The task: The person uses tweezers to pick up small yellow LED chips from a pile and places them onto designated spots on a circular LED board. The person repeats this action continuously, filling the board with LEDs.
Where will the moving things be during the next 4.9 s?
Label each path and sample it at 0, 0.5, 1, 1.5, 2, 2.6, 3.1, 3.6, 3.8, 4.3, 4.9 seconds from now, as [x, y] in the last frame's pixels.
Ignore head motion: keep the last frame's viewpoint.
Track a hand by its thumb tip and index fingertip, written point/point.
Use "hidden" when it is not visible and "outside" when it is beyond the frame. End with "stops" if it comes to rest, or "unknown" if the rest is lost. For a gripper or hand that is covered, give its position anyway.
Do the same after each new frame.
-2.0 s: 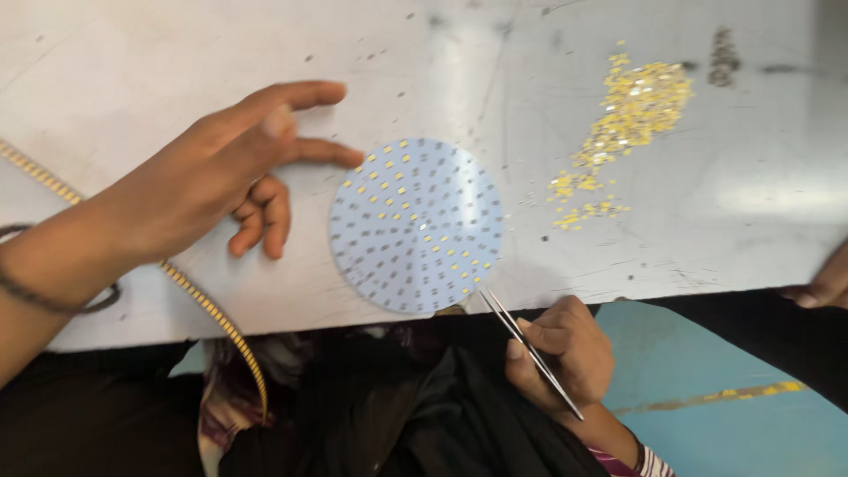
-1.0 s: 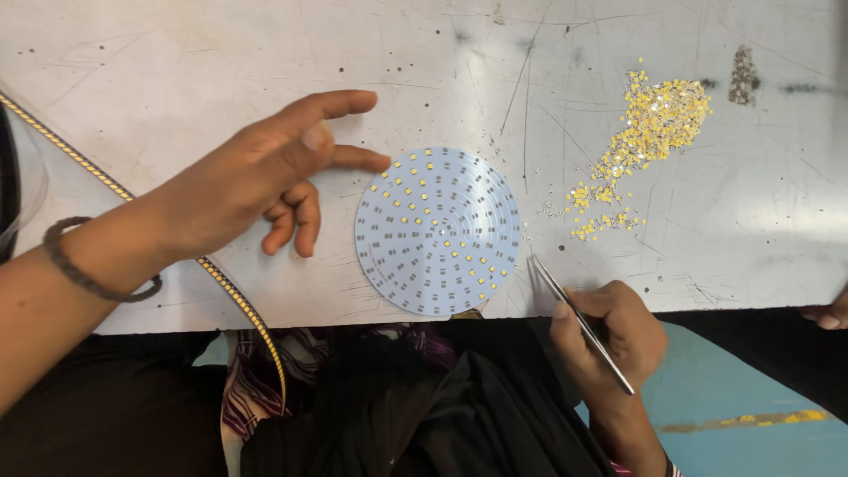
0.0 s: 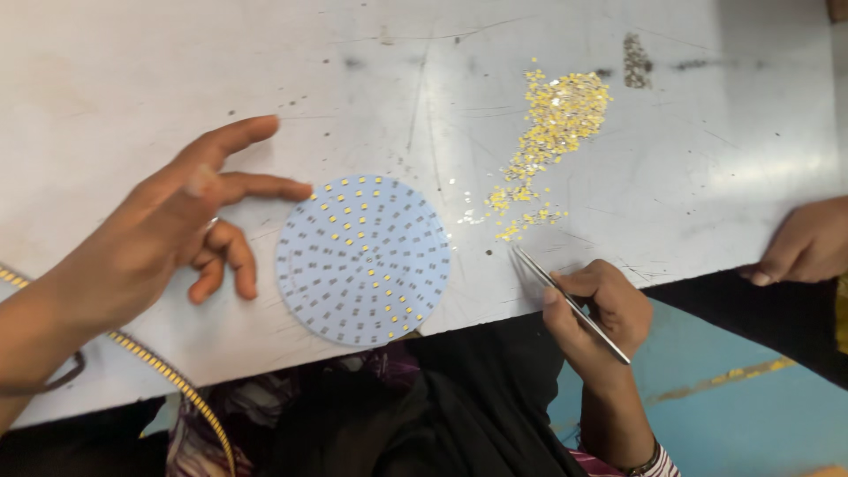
metal tweezers: [572, 306] [584, 301] [584, 299] [478, 321] [475, 326] [560, 292] [550, 275] [549, 281] [555, 279] [550, 282] [493, 333]
left hand: [205, 173]/[258, 130] [205, 168]/[247, 134] [214, 175]/[251, 137] [184, 193]/[258, 127] [166, 197]/[258, 126] [220, 177]/[271, 136] [222, 179]/[272, 139] [221, 179]/[270, 139] [221, 182]/[270, 139] [220, 181]/[272, 141] [201, 187]/[271, 136]
right hand: [546, 284]/[561, 285] [558, 280]/[577, 278] [559, 279]/[577, 278] [450, 312]/[467, 304] [442, 311]/[460, 306] [540, 265]/[552, 264] [525, 260]/[539, 252] [523, 268]/[537, 259] [527, 263]/[542, 256] [523, 268]/[538, 261] [465, 315]/[484, 313]

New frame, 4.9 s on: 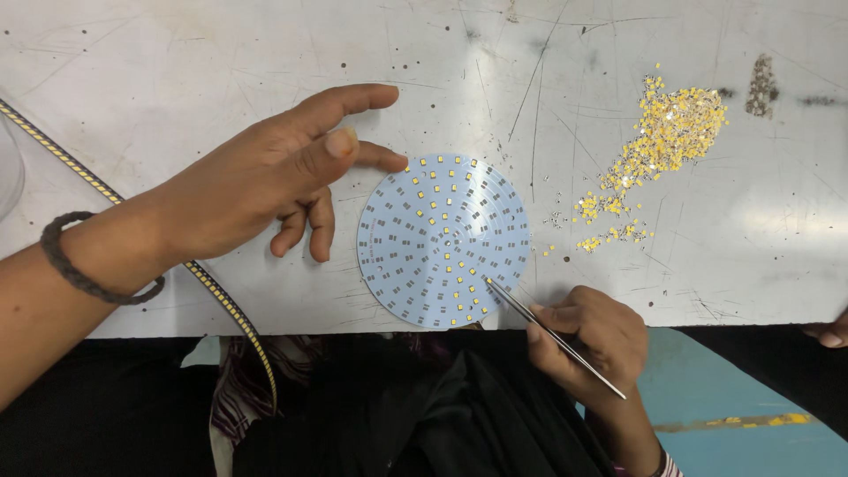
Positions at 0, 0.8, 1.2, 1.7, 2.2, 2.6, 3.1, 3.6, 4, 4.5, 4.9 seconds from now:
metal tweezers: [556, 339] [621, 311] [621, 308] [569, 344] [552, 348] [608, 317] [603, 313] [560, 359] [556, 361] [639, 298] [629, 290]
left hand: [339, 135]/[380, 94] [345, 132]/[376, 98] [346, 136]/[376, 98] [339, 132]/[379, 92] [331, 131]/[375, 91] [343, 133]/[377, 94] [338, 138]/[373, 95] [335, 138]/[375, 95] [337, 139]/[377, 97] [341, 131]/[373, 102] [337, 139]/[362, 109]
right hand: [529, 315]/[550, 318] [592, 290]/[609, 289] [593, 286]/[612, 286] [541, 322]/[563, 327] [525, 327]/[546, 326] [580, 296]/[604, 289] [574, 294]/[595, 285] [533, 336]/[552, 336] [527, 338]/[551, 341] [615, 273]/[626, 276] [606, 267]/[623, 263]

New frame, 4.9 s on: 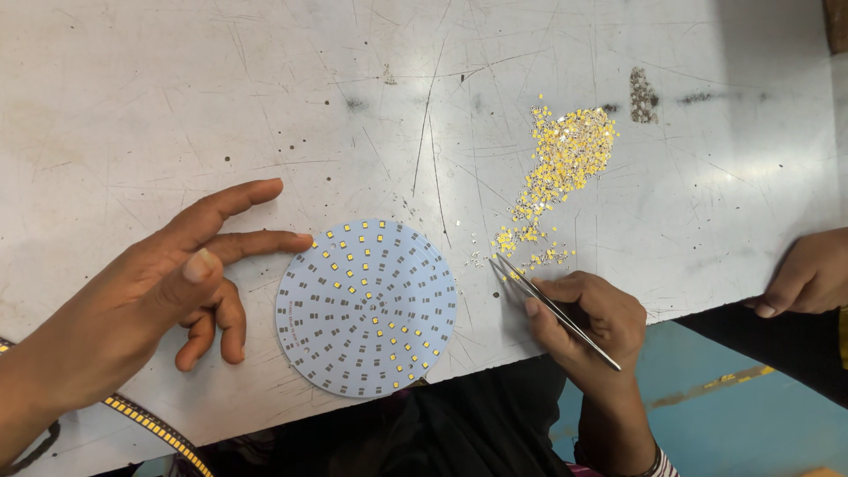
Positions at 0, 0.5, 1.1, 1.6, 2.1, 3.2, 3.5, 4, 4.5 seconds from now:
metal tweezers: [556, 313] [556, 315] [519, 368] [585, 336] [560, 343] [551, 345] stops
right hand: [531, 294]/[546, 287] [530, 301]/[541, 293] [485, 363]/[506, 352] [558, 303]/[572, 303] [529, 321]/[549, 323] [519, 331]/[537, 321] stops

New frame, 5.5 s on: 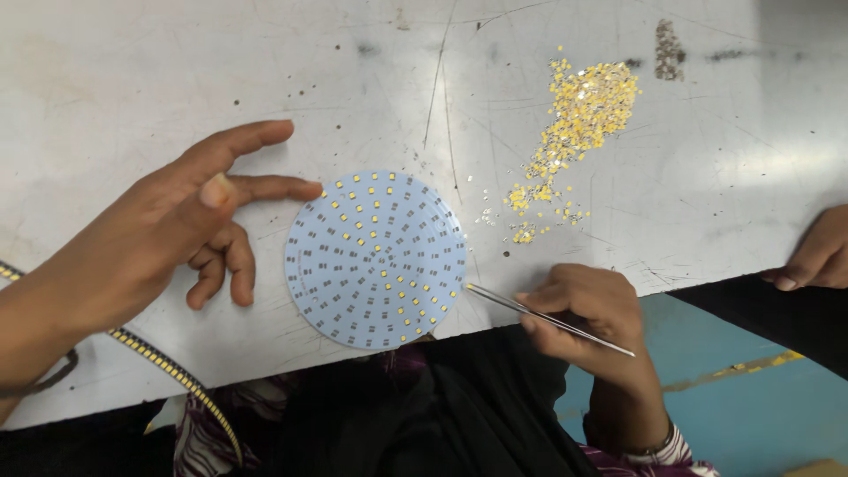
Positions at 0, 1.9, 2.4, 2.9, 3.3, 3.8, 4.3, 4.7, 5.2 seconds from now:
metal tweezers: [551, 321] [467, 249] [481, 248] [496, 247] [483, 325] [512, 346] [526, 386] [585, 323] [520, 332]
round pale blue LED board: [375, 260] [375, 260] [375, 260] [375, 260] [375, 260] [375, 260] [375, 260] [375, 260] [300, 257]
left hand: [217, 190]/[269, 139] [164, 174]/[214, 131] unknown
right hand: [519, 319]/[531, 307] [449, 242]/[456, 237] unknown

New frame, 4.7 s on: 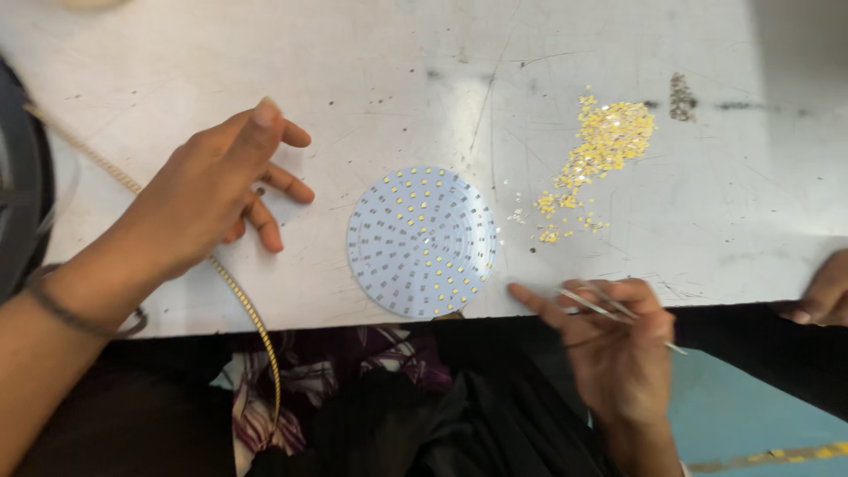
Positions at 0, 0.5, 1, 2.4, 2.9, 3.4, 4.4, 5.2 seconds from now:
metal tweezers: [620, 317] [559, 316] [642, 150] [730, 116] [650, 218] [619, 299] [550, 331] [539, 323]
round pale blue LED board: [423, 241] [371, 234] [386, 249] [386, 249] [386, 249] [386, 249] [369, 259] [371, 277]
pile of yellow LED chips: [608, 140] [608, 140] [624, 131] [607, 132] stops
left hand: [261, 124]/[293, 156] [265, 108]/[305, 120] [280, 74]/[306, 112] [317, 126]/[352, 145] [312, 130]/[352, 149] [292, 121]/[343, 129] [266, 115]/[331, 129] [261, 131]/[333, 147]
right hand: [667, 322]/[609, 297] [599, 307]/[520, 302] [681, 119]/[605, 127] [725, 105]/[692, 86] [650, 210]/[617, 184] [591, 286]/[583, 279] [524, 328]/[539, 316] [509, 304]/[529, 300]

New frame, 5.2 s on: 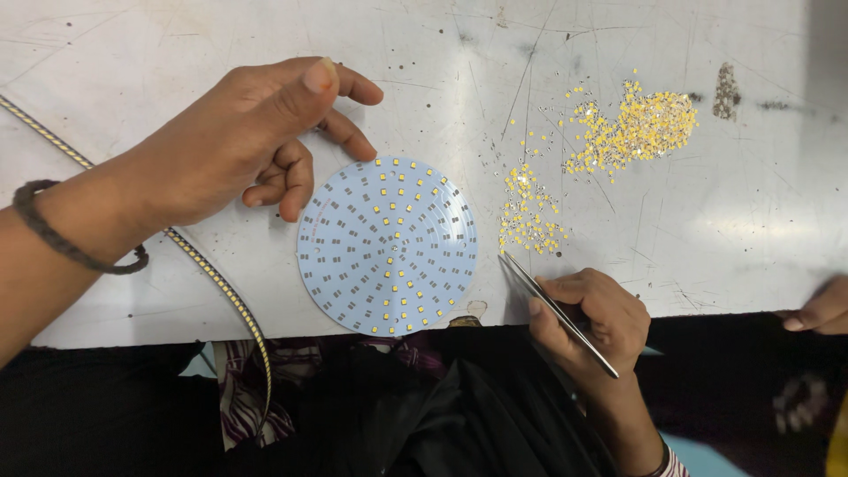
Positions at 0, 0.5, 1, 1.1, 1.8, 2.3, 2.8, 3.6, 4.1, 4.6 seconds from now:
metal tweezers: [560, 315] [481, 326] [460, 325] [465, 323] [577, 315] [574, 313] [564, 327] [510, 293] [579, 296] [566, 294]
left hand: [316, 78]/[369, 106] [298, 101]/[362, 112] [298, 110]/[356, 125] [311, 106]/[359, 123] [330, 93]/[379, 118] [326, 95]/[377, 120] [328, 100]/[374, 122] [326, 118]/[368, 141] [343, 106]/[383, 131] [345, 109]/[383, 135]
right hand: [531, 293]/[551, 291] [452, 312]/[468, 304] [430, 306]/[450, 300] [439, 309]/[458, 300] [548, 300]/[567, 289] [545, 298]/[565, 289] [524, 304]/[539, 295] [485, 295]/[491, 276] [549, 274]/[558, 270] [538, 273]/[552, 266]

